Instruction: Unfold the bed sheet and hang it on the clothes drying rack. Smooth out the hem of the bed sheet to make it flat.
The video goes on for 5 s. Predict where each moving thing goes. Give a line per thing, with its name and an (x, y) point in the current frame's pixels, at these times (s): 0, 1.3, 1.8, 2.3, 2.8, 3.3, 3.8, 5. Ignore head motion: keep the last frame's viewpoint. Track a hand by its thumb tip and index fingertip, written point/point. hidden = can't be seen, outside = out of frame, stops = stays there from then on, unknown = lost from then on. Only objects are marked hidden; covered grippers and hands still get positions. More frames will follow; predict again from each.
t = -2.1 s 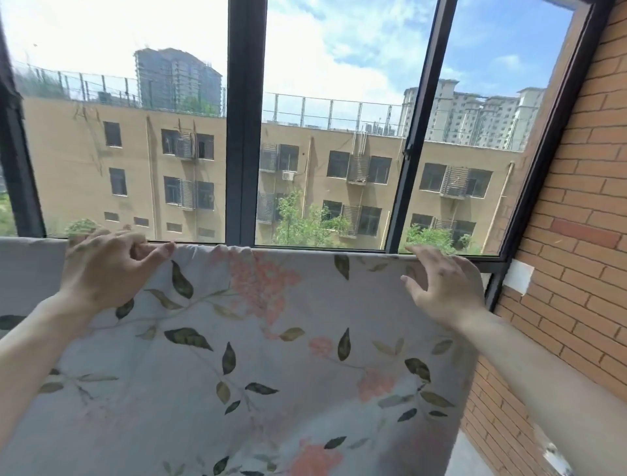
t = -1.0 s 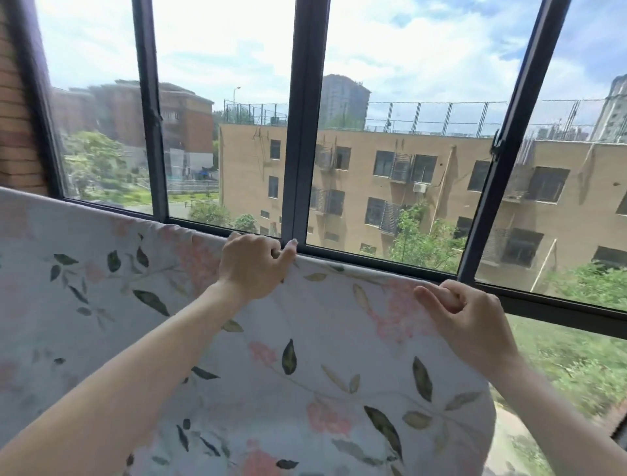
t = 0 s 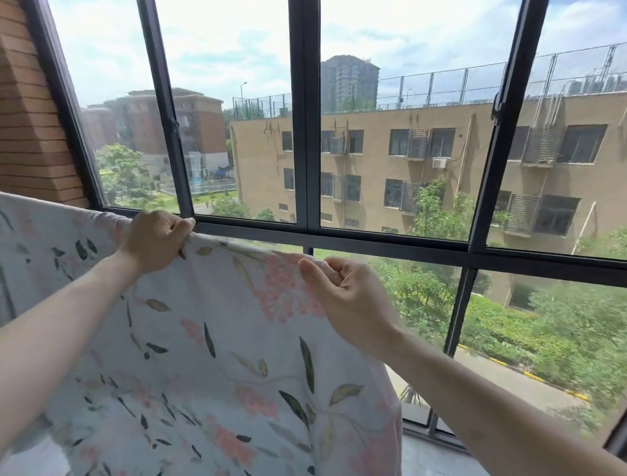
light blue floral bed sheet: (201, 348) (279, 395) (273, 387) (233, 359) (213, 380) (173, 379) (131, 432) outside
left hand: (189, 219)/(165, 241) (294, 276)/(303, 295) (389, 326)/(380, 333) (400, 400)/(377, 385) (390, 427)/(370, 393) (375, 420)/(354, 417) (359, 388)/(360, 422) (364, 430)/(367, 428)
right hand: (304, 262)/(326, 294) (417, 347)/(403, 369) (411, 344)/(393, 338) (377, 342)/(362, 341) (318, 386)/(302, 397) (278, 417)/(280, 435) (285, 444)/(287, 444) (285, 428)/(285, 429)

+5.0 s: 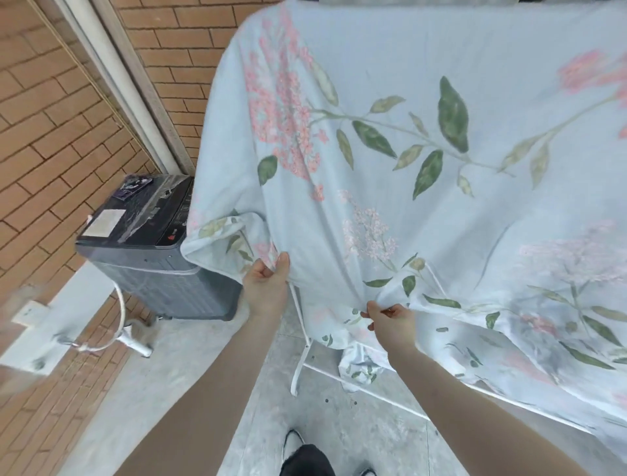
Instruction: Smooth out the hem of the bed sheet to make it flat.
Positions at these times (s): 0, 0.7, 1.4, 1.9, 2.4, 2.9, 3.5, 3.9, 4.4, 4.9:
light blue floral bed sheet: (431, 177) (445, 191) (458, 200) (437, 195) (414, 191) (394, 204) (482, 237) (482, 237) (482, 237) (475, 233)
left hand: (286, 255)/(282, 265) (316, 293)/(310, 299) (267, 264)/(274, 270) (265, 266)/(267, 263) (264, 271)/(258, 281) (279, 281)/(273, 294) (315, 341)/(313, 351) (412, 374)/(407, 369) (472, 376)/(465, 378) (440, 343)/(437, 347)
right hand: (371, 304)/(372, 312) (365, 329)/(366, 340) (334, 295)/(332, 314) (342, 292)/(343, 300) (333, 301)/(337, 311) (340, 305)/(342, 315) (374, 356)/(384, 356) (474, 418)/(481, 418) (569, 405)/(572, 411) (508, 362)/(499, 374)

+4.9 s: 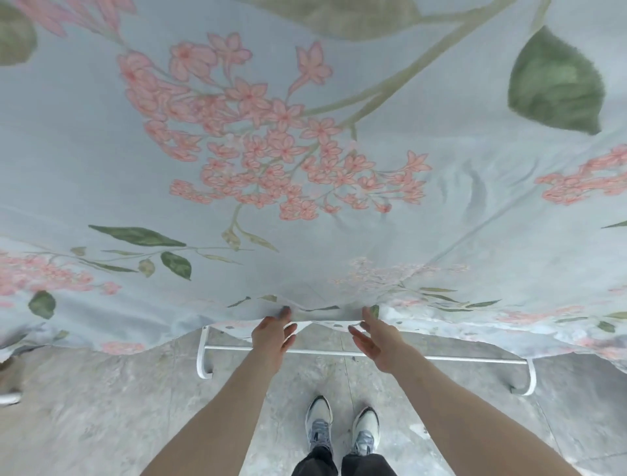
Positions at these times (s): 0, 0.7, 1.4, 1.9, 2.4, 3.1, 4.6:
light blue floral bed sheet: (313, 162) (301, 180) (396, 157) (396, 157) (396, 157) (569, 196) (296, 149)
left hand: (290, 310)/(288, 315) (292, 297)/(292, 309) (326, 350)/(325, 363) (485, 354)/(473, 356) (624, 371)/(598, 367) (582, 334)/(566, 331) (528, 363)/(518, 378)
right hand: (361, 308)/(358, 321) (359, 308)/(359, 304) (389, 341)/(395, 340) (571, 380)/(565, 379) outside outside (567, 358)/(572, 354)

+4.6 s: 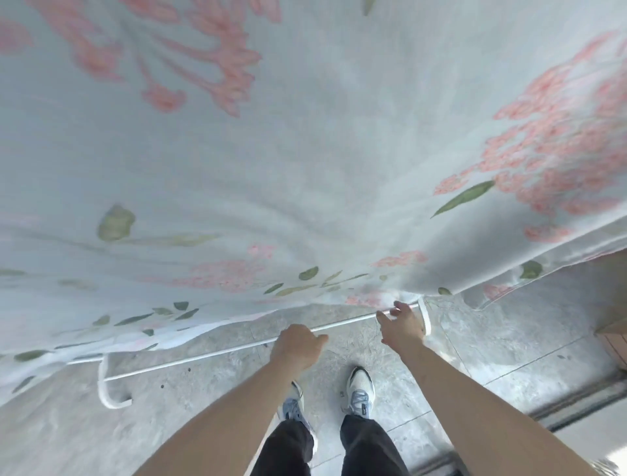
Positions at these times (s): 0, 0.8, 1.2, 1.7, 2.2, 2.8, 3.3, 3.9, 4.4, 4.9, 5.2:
light blue floral bed sheet: (274, 157) (274, 157) (274, 157) (274, 157) (274, 157) outside outside (36, 258) (54, 258) (91, 226) (91, 226)
left hand: (324, 334)/(311, 354) outside outside outside outside outside outside outside (11, 394)/(20, 401) outside outside
right hand: (378, 312)/(395, 303) (111, 429)/(142, 396) outside/(30, 426) outside outside outside (23, 382)/(19, 392) (82, 371)/(77, 384) (103, 379)/(100, 389) (22, 445)/(55, 419) outside/(56, 445)

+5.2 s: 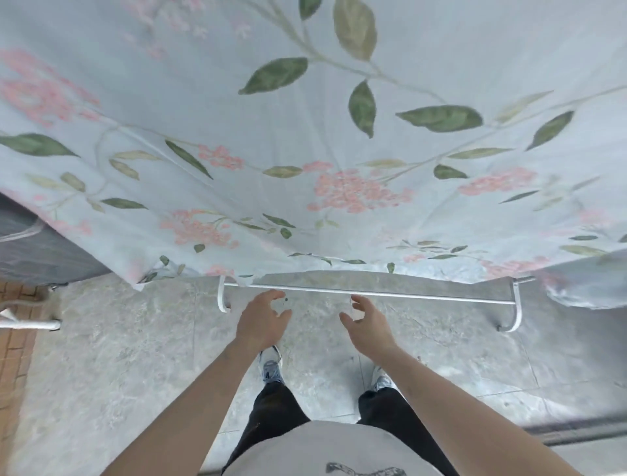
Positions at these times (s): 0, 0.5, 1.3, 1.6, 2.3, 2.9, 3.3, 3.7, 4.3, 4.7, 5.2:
light blue floral bed sheet: (323, 137) (323, 137) (323, 137) outside (608, 111) (606, 123) outside outside outside outside outside
left hand: (290, 307)/(285, 292) (419, 298)/(406, 274) (570, 276)/(550, 254) outside/(614, 262) outside/(618, 261) outside outside outside outside outside outside
right hand: (341, 311)/(352, 294) (469, 305)/(476, 285) outside outside outside outside outside outside outside outside outside

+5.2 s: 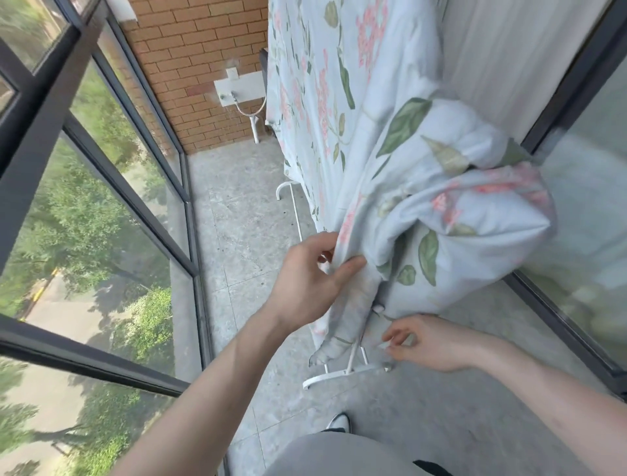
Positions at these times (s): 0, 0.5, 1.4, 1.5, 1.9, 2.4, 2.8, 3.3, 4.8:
light blue floral bed sheet: (392, 157) (351, 176) (406, 188) (399, 195) (394, 215) (388, 213) (421, 179) (475, 147) (476, 110)
left hand: (360, 259)/(355, 259) (350, 241)/(342, 207) (427, 353)/(459, 366) (383, 397)/(429, 404) (427, 404)/(462, 380) (338, 467)/(371, 444) (367, 386)/(360, 384) (442, 287)/(396, 282) (386, 203)/(378, 170)
right hand: (385, 348)/(382, 338) (458, 311)/(452, 310) (549, 341)/(585, 345) (511, 366)/(534, 377) (458, 345)/(454, 312) (432, 418)/(434, 405) (452, 390)/(433, 378) (474, 296)/(446, 261) (444, 27)/(406, 2)

